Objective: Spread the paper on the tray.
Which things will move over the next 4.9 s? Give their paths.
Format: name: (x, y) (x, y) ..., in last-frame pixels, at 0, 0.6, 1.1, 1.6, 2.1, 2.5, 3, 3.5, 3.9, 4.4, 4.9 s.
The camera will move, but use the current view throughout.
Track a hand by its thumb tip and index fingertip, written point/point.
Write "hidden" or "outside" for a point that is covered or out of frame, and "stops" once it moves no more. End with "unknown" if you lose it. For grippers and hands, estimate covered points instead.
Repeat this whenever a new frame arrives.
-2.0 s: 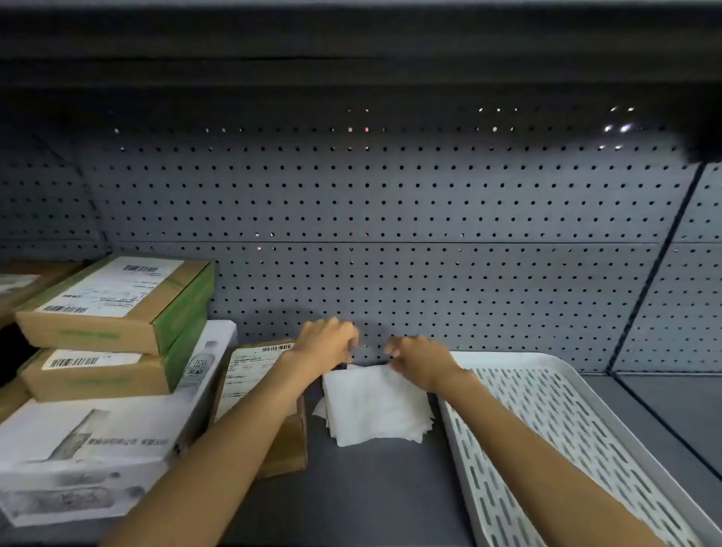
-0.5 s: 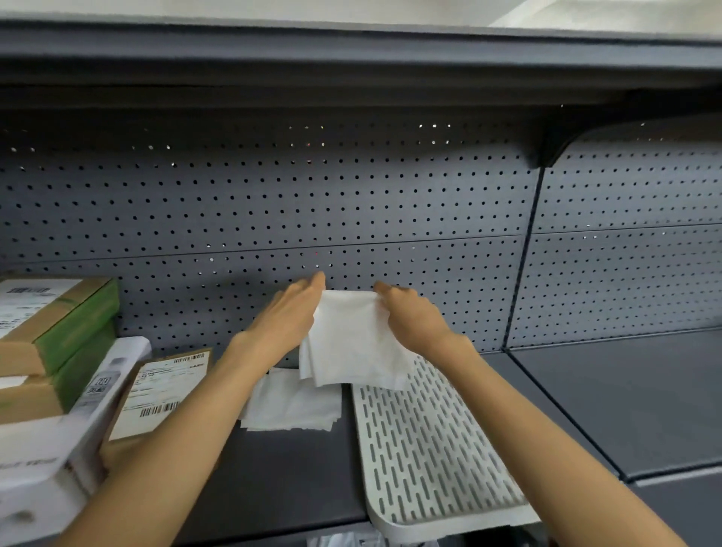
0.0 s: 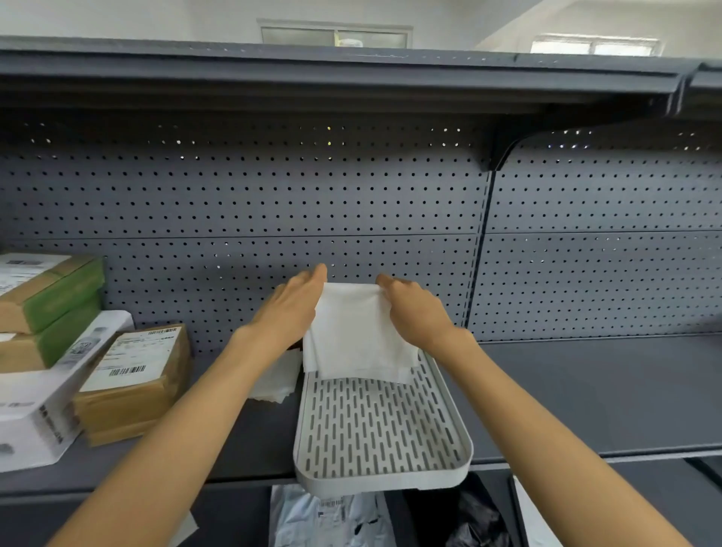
white paper sheet: (357, 333) (403, 392) (391, 462) (385, 480) (389, 489) (381, 481) (387, 440) (369, 388) (409, 436) (400, 452) (395, 445)
left hand: (288, 298)/(314, 286) (325, 349)/(362, 325) (328, 412)/(356, 393) (350, 429)/(356, 414) (370, 519)/(378, 473) (364, 431)/(364, 442) (347, 331)/(358, 330) (475, 512)/(420, 438) (382, 480)/(381, 475) (367, 436)/(373, 445) (318, 394)/(352, 369)
right hand: (408, 298)/(387, 290) (437, 340)/(415, 330) (407, 405)/(403, 394) (391, 430)/(382, 409) (388, 483)/(383, 466) (379, 443)/(391, 457) (384, 345)/(376, 338) (431, 321)/(412, 300) (461, 396)/(446, 385) (415, 474)/(405, 450) (424, 385)/(411, 374)

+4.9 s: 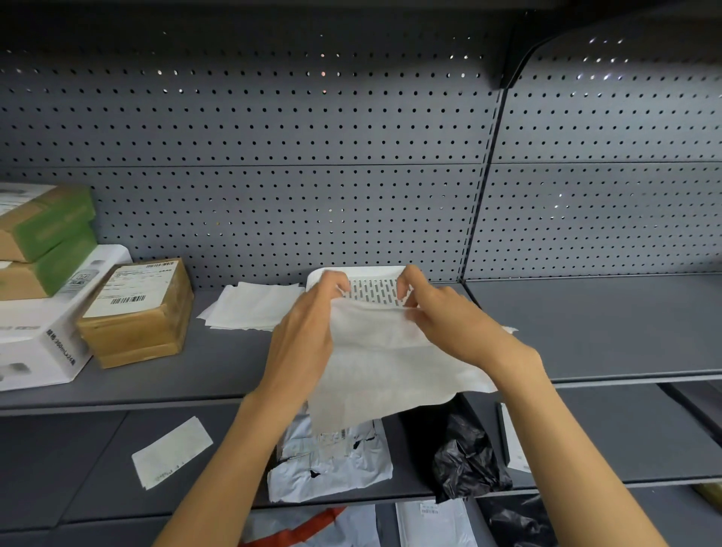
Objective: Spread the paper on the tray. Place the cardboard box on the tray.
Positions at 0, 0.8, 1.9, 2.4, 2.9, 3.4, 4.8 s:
white paper sheet: (386, 361) (373, 343) (373, 347) (368, 343) (369, 340) (359, 336) (369, 356)
left hand: (313, 318)/(346, 293) (312, 265)/(321, 270) (363, 316)/(355, 289) (362, 313)/(347, 290) (360, 307)/(349, 285) (295, 265)/(308, 266) (117, 290)/(143, 274)
right hand: (417, 310)/(404, 298) (410, 261)/(378, 269) (366, 313)/(364, 284) (360, 307)/(369, 288) (371, 303)/(380, 283) (331, 257)/(332, 270) (158, 285)/(160, 271)

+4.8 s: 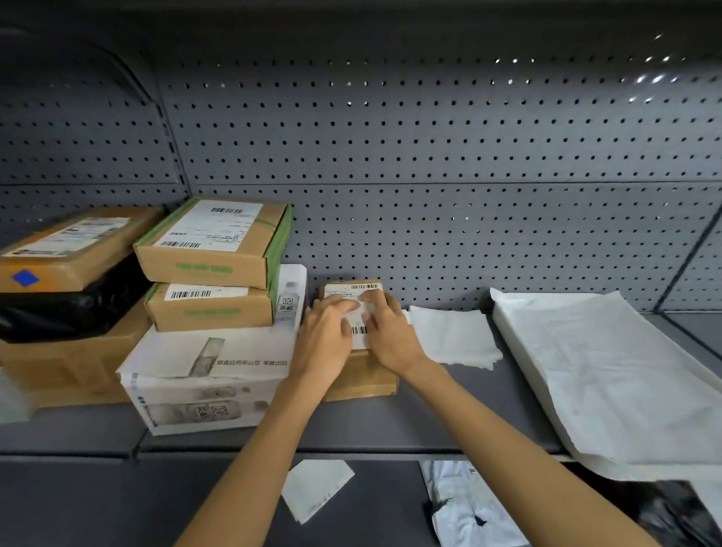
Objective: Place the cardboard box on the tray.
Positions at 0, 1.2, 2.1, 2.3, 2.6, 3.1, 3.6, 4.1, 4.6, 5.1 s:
small brown taped cardboard box: (357, 341) (576, 263) (691, 313) (704, 316) (678, 320) (638, 329) (615, 358) (610, 360) (610, 359) (587, 350)
left hand: (338, 319)/(355, 301) (590, 250)/(519, 187) outside/(702, 266) outside/(719, 273) outside/(687, 269) (654, 302)/(633, 290) (627, 342)/(613, 323) (620, 336)/(591, 311) (590, 355)/(604, 337) (443, 330)/(471, 317)
right hand: (371, 314)/(364, 297) (631, 281)/(622, 258) outside/(687, 280) outside/(699, 276) outside/(679, 286) (692, 298)/(676, 281) (639, 320)/(638, 305) (626, 327)/(622, 300) (626, 322)/(613, 303) (490, 288)/(500, 323)

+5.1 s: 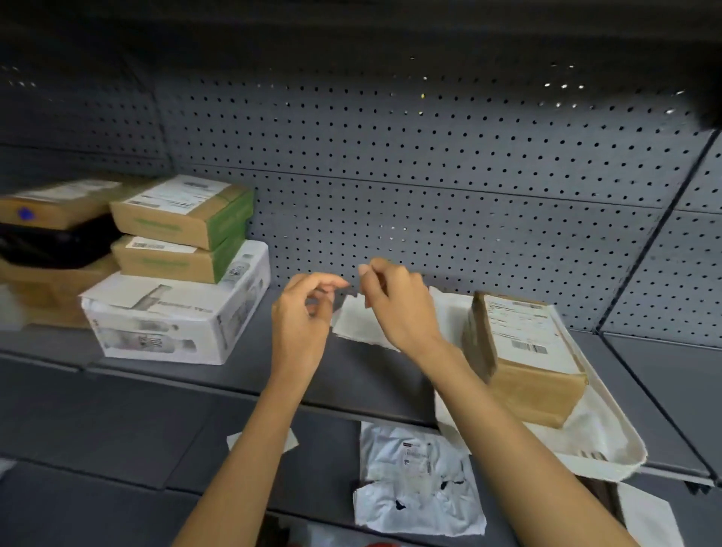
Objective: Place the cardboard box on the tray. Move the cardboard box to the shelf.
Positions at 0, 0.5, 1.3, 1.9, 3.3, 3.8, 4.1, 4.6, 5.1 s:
stack of two brown and green cardboard boxes: (184, 228) (184, 228) (203, 231) (206, 218) (702, 299) outside outside outside outside
left hand: (326, 295)/(347, 286) (176, 243)/(188, 231) (127, 214)/(136, 210) (125, 208)/(133, 204) (706, 297)/(665, 269) outside outside outside outside
right hand: (366, 264)/(372, 296) (217, 221)/(210, 224) (177, 207)/(222, 205) (197, 202)/(225, 200) outside outside outside outside outside

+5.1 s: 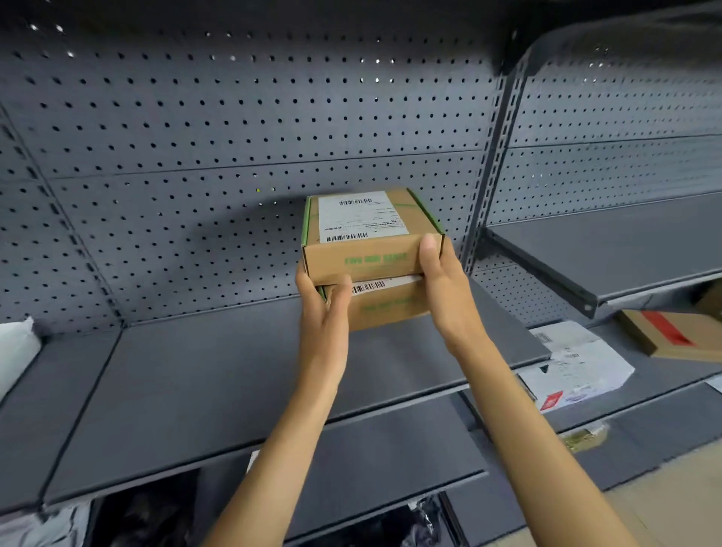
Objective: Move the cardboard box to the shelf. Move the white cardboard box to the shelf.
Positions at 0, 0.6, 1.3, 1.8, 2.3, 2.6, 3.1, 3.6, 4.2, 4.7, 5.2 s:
stack of two brown and green cardboard boxes: (370, 257) (442, 289) (448, 299) (451, 291) stops
left hand: (342, 275)/(324, 254) (450, 318)/(423, 297) (453, 334)/(430, 308) (435, 326)/(404, 288) (174, 410)/(180, 399) outside unknown
right hand: (429, 233)/(409, 246) (524, 266)/(493, 273) (519, 287)/(498, 287) (496, 270)/(482, 254) (183, 333)/(153, 346) outside unknown

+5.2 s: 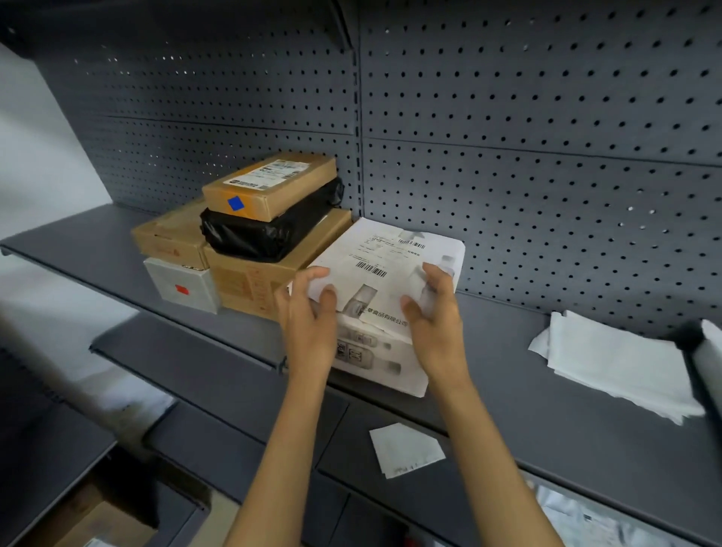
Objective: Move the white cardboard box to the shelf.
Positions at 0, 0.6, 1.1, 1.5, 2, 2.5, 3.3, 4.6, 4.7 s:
white printed cardboard box: (381, 302) (509, 308) outside hidden hidden hidden hidden hidden hidden
left hand: (327, 286)/(329, 268) (460, 293)/(453, 279) outside unknown
right hand: (405, 300)/(421, 268) (575, 323)/(582, 282) outside unknown

